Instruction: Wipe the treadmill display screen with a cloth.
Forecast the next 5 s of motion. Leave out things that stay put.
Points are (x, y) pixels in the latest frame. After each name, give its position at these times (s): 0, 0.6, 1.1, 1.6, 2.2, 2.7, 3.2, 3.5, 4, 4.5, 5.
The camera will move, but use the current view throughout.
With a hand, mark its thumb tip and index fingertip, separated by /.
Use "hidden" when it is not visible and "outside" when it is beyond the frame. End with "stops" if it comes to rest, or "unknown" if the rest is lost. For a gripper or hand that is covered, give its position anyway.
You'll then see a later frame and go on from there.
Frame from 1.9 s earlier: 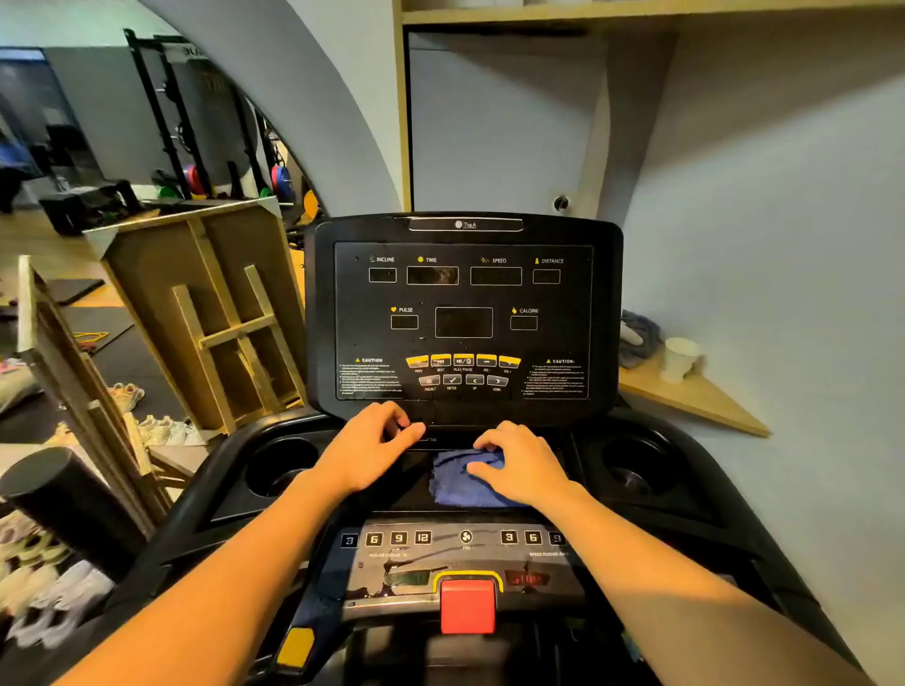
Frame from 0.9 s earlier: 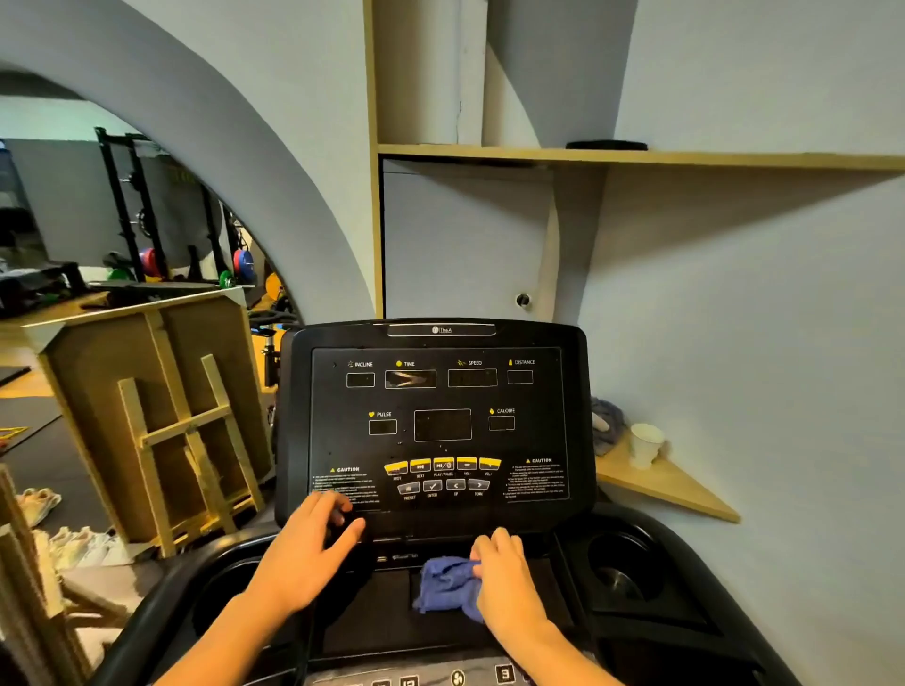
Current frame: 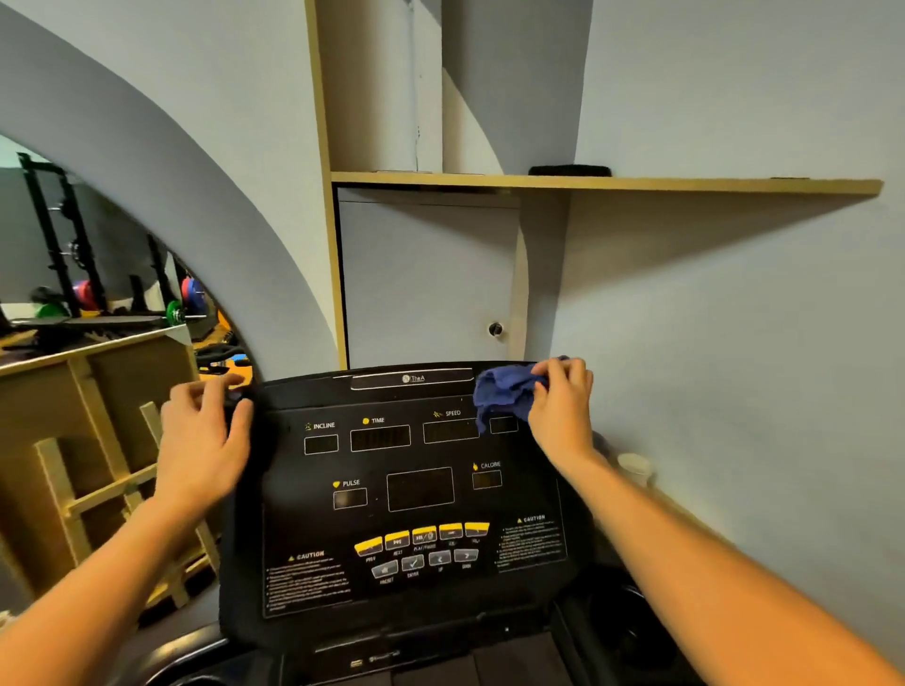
blue cloth: (512, 392) (521, 388) (457, 390) (348, 398) (293, 410) (283, 495) (295, 561) (331, 574) (422, 568) (515, 551) (534, 512)
left hand: (247, 402)/(239, 381) (247, 403)/(248, 377) (232, 401)/(248, 375) (236, 402)/(252, 377) (225, 404)/(254, 386) (245, 431)/(228, 383) (247, 471)/(221, 424) stops
right hand: (538, 392)/(535, 377) (499, 394)/(530, 357) (428, 393)/(468, 357) (311, 409)/(347, 360) (250, 443)/(277, 382) (240, 543)/(252, 474) (278, 613)/(276, 535) (327, 617)/(313, 554) (424, 612)/(419, 547) (507, 572)/(513, 524) (519, 526)/(534, 477)

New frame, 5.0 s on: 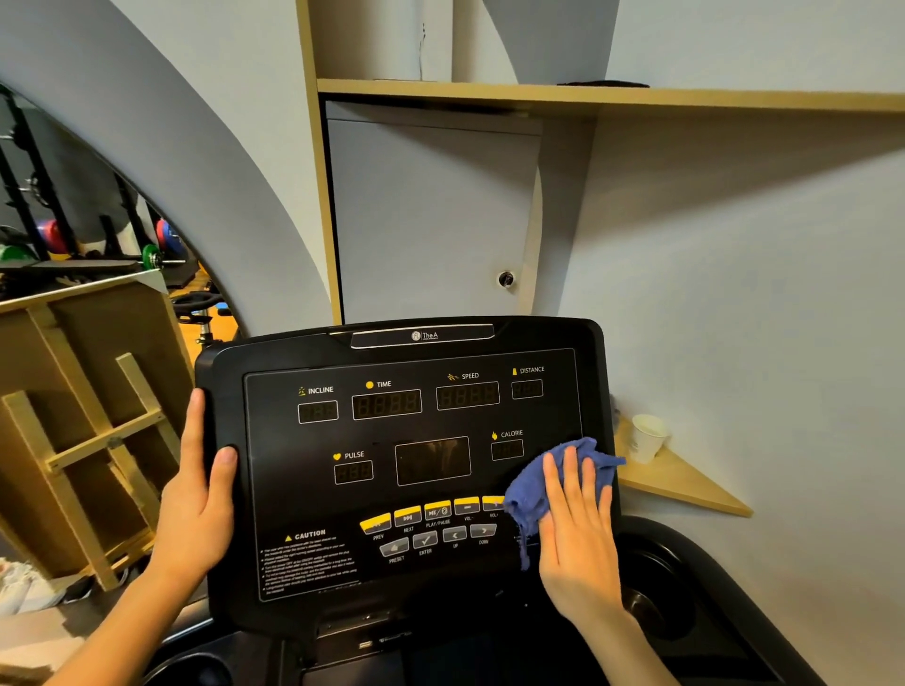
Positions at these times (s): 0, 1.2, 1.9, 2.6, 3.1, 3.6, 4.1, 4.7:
blue cloth: (559, 484) (476, 344) (353, 357) (303, 395) (300, 437) (308, 473) (336, 508) (403, 516)
right hand: (541, 499)/(558, 446) (441, 359)/(477, 316) (317, 380)/(350, 324) (266, 434)/(292, 367) (265, 481)/(284, 411) (275, 519)/(295, 450) (311, 550)/(328, 482) (382, 553)/(402, 496)

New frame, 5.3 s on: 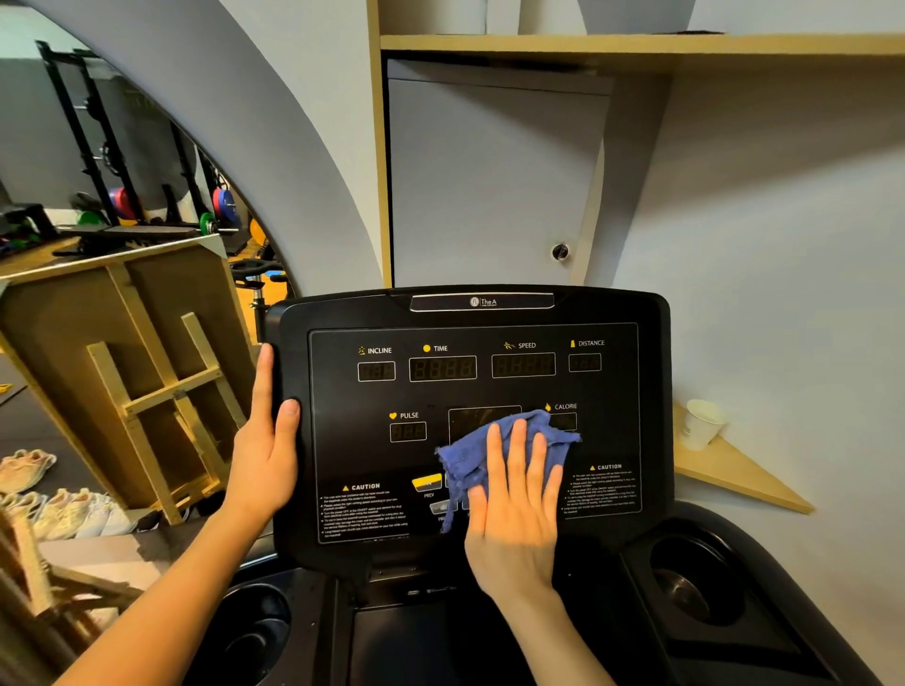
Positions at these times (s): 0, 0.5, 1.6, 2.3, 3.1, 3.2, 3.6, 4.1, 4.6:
blue cloth: (506, 455) (505, 395) (426, 451) (507, 491) (607, 485) (612, 481) (628, 442) (628, 340) (555, 302)
right hand: (479, 487)/(502, 433) (465, 409)/(506, 363) (398, 493)/(423, 435) (492, 534)/(513, 471) (589, 514)/(615, 463) (593, 511)/(622, 461) (602, 465)/(644, 418) (601, 356)/(654, 314) (514, 322)/(562, 278)

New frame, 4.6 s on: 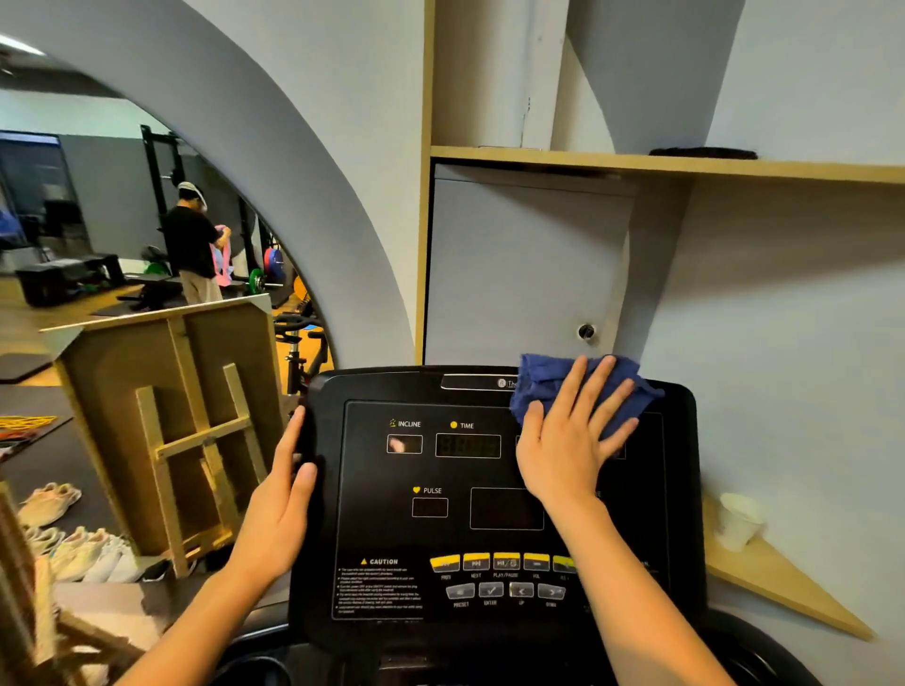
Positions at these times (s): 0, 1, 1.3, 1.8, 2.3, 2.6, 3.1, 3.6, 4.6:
blue cloth: (580, 389) (350, 427) (333, 484) (342, 571) (387, 599) (429, 604) (498, 607) (572, 601) (610, 476)
left hand: (313, 464)/(296, 409) (242, 450)/(234, 401) (263, 443)/(258, 395) (310, 457)/(297, 405) (329, 472)/(305, 419) stops
right hand: (539, 405)/(586, 365) (319, 474)/(325, 404) (307, 544)/(296, 476) (333, 636)/(311, 565) (382, 652)/(362, 589) (426, 663)/(416, 580) (500, 665)/(490, 585) (567, 639)/(572, 578) (574, 496)/(622, 452)

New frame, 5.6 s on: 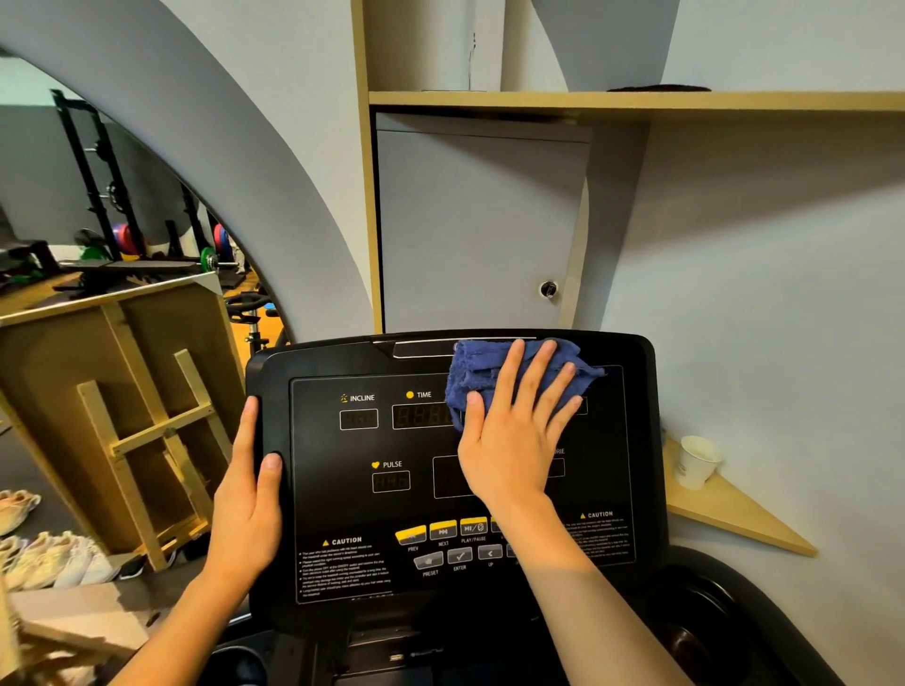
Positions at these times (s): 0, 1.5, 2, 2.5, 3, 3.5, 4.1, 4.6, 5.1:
blue cloth: (518, 375) (370, 472) (418, 520) (493, 521) (513, 465) (501, 425) (421, 422) (396, 476) (526, 516)
left hand: (276, 455)/(250, 401) (274, 454)/(252, 401) (278, 457)/(254, 402) (279, 455)/(253, 401) (276, 455)/(250, 402) (278, 456)/(252, 401) (276, 457)/(250, 402) (260, 465)/(241, 409) (216, 554)/(185, 495)
right hand: (477, 393)/(527, 348) (345, 518)/(368, 449) (396, 566)/(418, 495) (468, 556)/(493, 491) (485, 497)/(517, 440) (464, 451)/(503, 398) (375, 456)/(416, 396) (383, 518)/(384, 459) (529, 543)/(528, 491)

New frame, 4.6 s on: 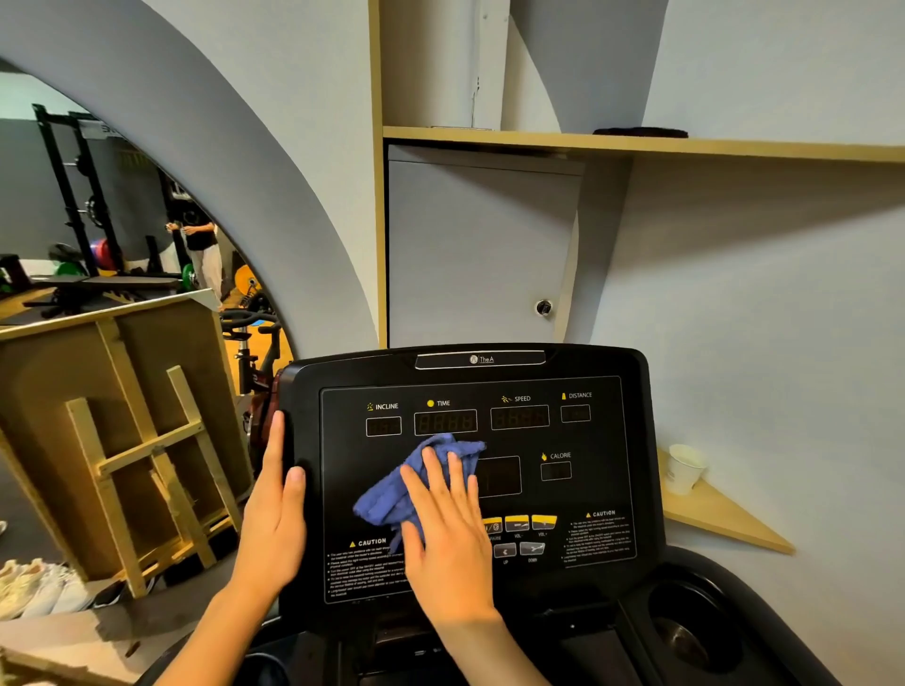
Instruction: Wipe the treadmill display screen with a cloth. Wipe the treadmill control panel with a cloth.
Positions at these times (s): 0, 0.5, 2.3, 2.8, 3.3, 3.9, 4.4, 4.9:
blue cloth: (417, 480) (537, 516) outside outside outside outside outside outside
left hand: (300, 468)/(278, 416) (263, 550)/(229, 497) outside outside outside outside outside outside
right hand: (406, 520)/(407, 463) (541, 541)/(539, 492) outside outside outside outside outside outside

